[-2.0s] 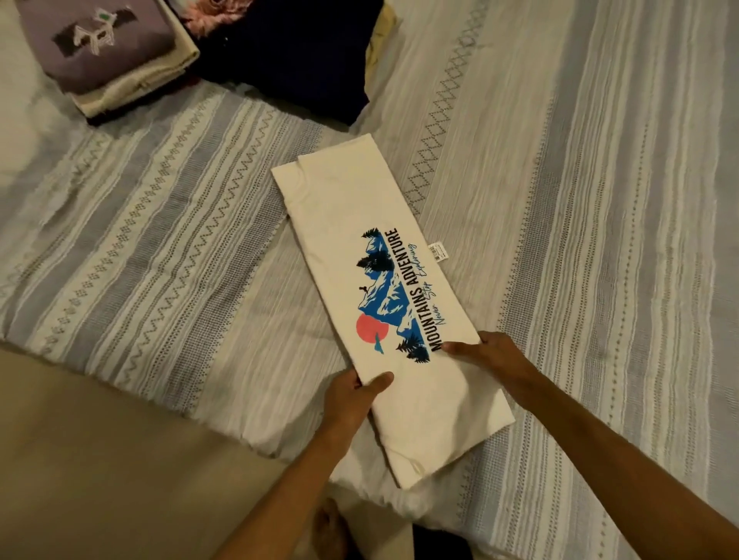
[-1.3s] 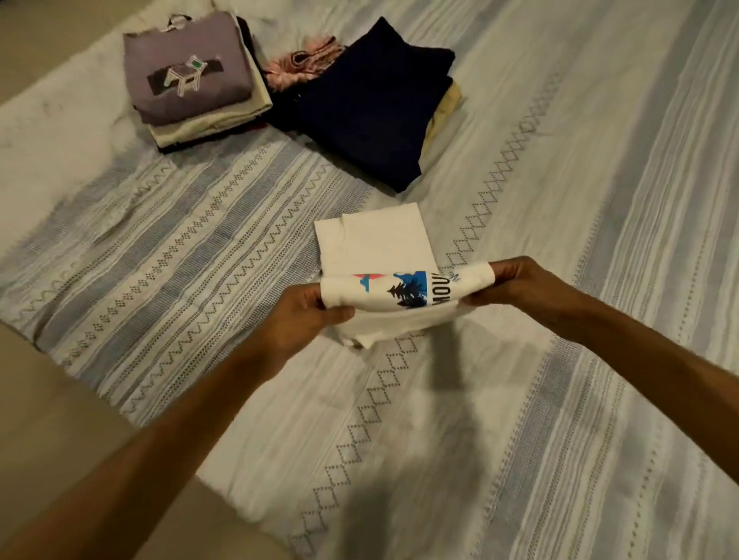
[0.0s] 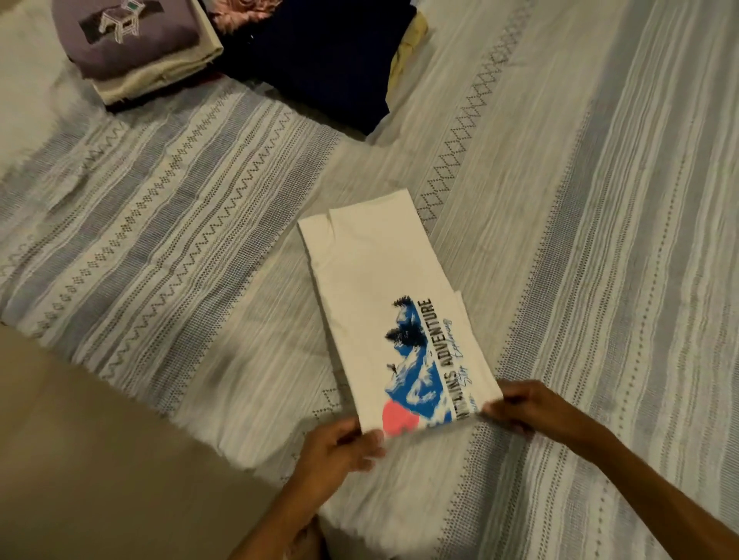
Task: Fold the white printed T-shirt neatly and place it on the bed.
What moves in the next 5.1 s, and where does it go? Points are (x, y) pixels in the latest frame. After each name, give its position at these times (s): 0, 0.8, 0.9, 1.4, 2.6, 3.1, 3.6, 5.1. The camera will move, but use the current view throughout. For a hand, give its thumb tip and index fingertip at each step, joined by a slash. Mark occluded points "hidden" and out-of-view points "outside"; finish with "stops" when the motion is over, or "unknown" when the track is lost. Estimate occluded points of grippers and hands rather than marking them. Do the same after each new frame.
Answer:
white mountain-print T-shirt: (393, 321) (398, 341) (399, 342) (402, 342) (408, 336) (436, 311) (432, 430) (428, 415)
left hand: (387, 433)/(382, 431) (380, 421)/(377, 423) (384, 421)/(384, 427) (354, 308)/(352, 322) (375, 332)/(366, 351) (373, 349)/(377, 315) (402, 533)/(384, 515) (397, 389)/(373, 348)
right hand: (490, 412)/(478, 408) (465, 396)/(474, 407) (467, 404)/(469, 405) (456, 310)/(468, 310) (432, 324)/(447, 334) (497, 338)/(483, 306) (491, 497)/(496, 498) (451, 391)/(463, 374)

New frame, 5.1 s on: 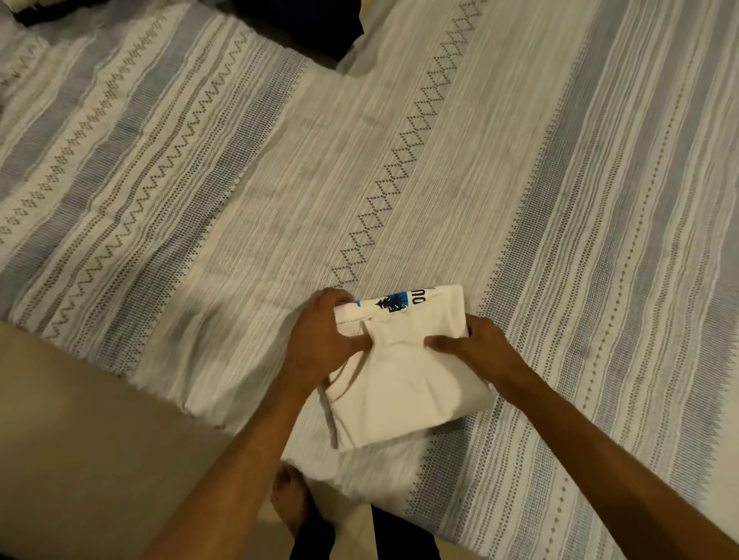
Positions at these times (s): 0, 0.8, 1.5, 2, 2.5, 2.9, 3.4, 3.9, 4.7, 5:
white mountain-print T-shirt: (404, 367) (423, 279) (417, 284) (356, 314) (294, 400) (253, 486) (142, 144) (191, 133) hidden hidden
left hand: (372, 342)/(347, 301) (381, 385)/(385, 352) (396, 262)/(388, 247) (313, 322)/(317, 316) (230, 447)/(243, 445) (219, 373)/(261, 437) (53, 96)/(109, 115) (116, 149)/(106, 162) outside outside
right hand: (428, 342)/(441, 326) (525, 336)/(489, 337) (405, 328)/(429, 321) (340, 356)/(345, 345) (281, 440)/(308, 427) (227, 507)/(277, 464) (95, 82)/(126, 81) (252, 244)/(253, 237) outside outside

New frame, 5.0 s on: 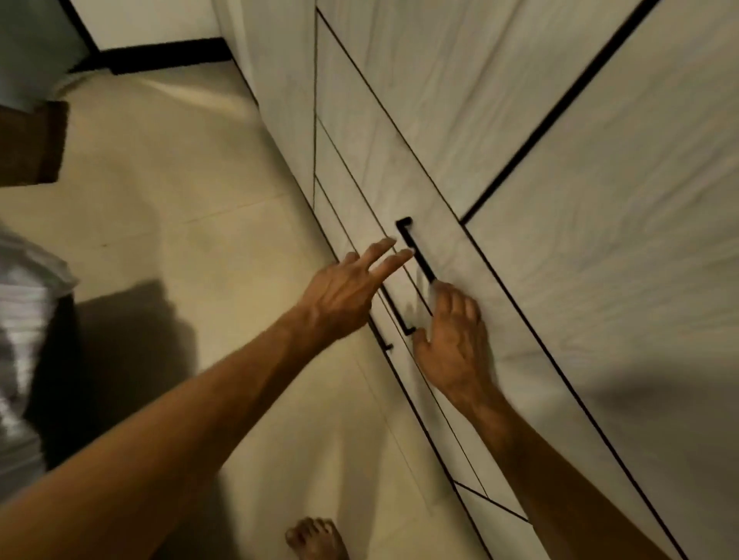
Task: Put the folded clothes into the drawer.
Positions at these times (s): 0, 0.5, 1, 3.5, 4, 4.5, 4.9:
stack of navy and tan trousers: hidden hidden hidden hidden (127, 107) (394, 309) (394, 318)
wardrobe drawer with black handle: (427, 260) (423, 275) (392, 379) hidden (328, 288) stops
left hand: (364, 291)/(409, 241) (378, 277)/(428, 249) (196, 367)/(268, 321) unknown
right hand: (416, 332)/(438, 282) (387, 356)/(399, 330) (221, 478)/(241, 424) unknown

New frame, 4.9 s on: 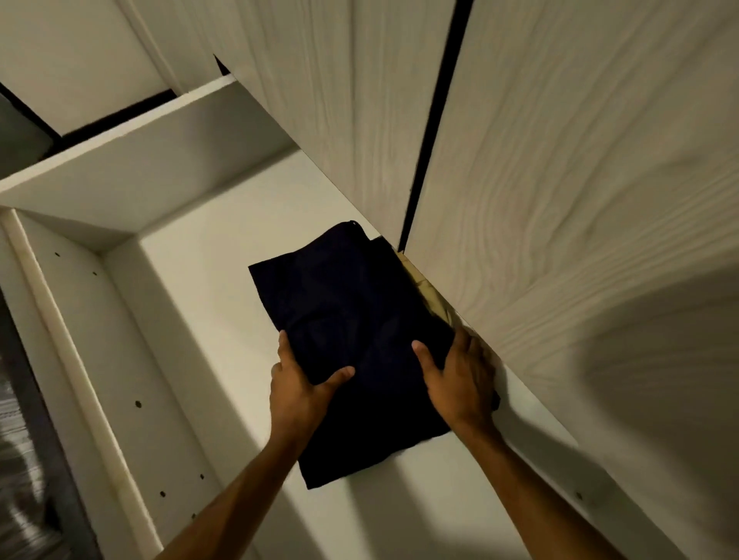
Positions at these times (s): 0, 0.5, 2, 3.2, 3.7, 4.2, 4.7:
stack of navy and tan trousers: (367, 352) (476, 457) hidden hidden hidden (503, 474) (503, 474)
left hand: (356, 366)/(292, 324) (458, 427)/(455, 345) unknown
right hand: (421, 344)/(465, 337) (485, 494)/(512, 439) unknown

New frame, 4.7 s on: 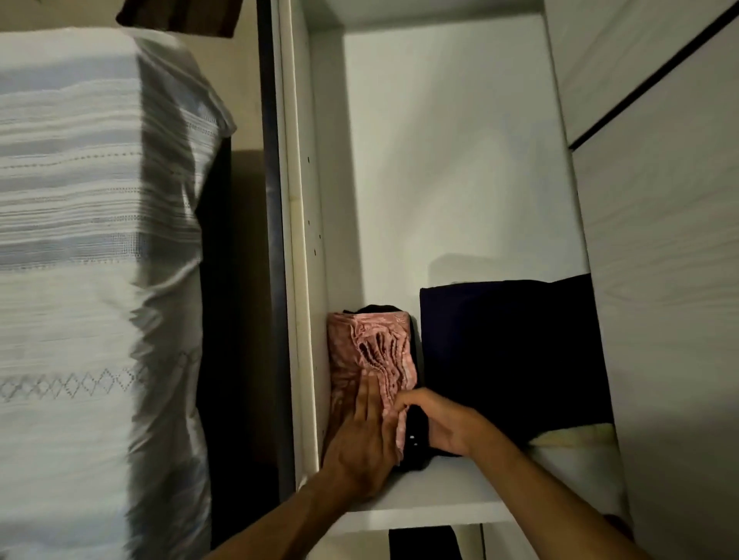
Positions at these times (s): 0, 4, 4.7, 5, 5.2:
folded pink and black garments: (372, 381) (401, 338) stops
shirt stack with purple T-shirt on top: hidden (447, 144) (470, 182) (485, 237) (494, 239)
left hand: (388, 405)/(374, 371) (454, 162)/(455, 129) (499, 132)/(490, 111) (551, 167)/(543, 156) (560, 172)/(551, 154)
right hand: (392, 416)/(385, 420) (487, 272)/(485, 266) (492, 179)/(497, 223) (541, 241)/(549, 281) (552, 232)/(558, 262)

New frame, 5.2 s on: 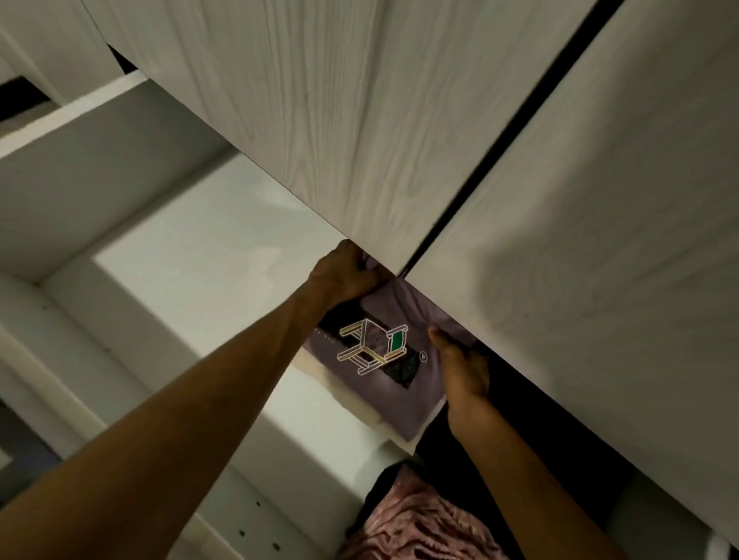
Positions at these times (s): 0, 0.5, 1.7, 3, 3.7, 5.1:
shirt stack with purple T-shirt on top: (387, 352) (352, 344) stops
left hand: (393, 272)/(367, 253) (251, 368)/(216, 319) unknown
right hand: (433, 322)/(453, 331) (375, 439)/(410, 371) unknown

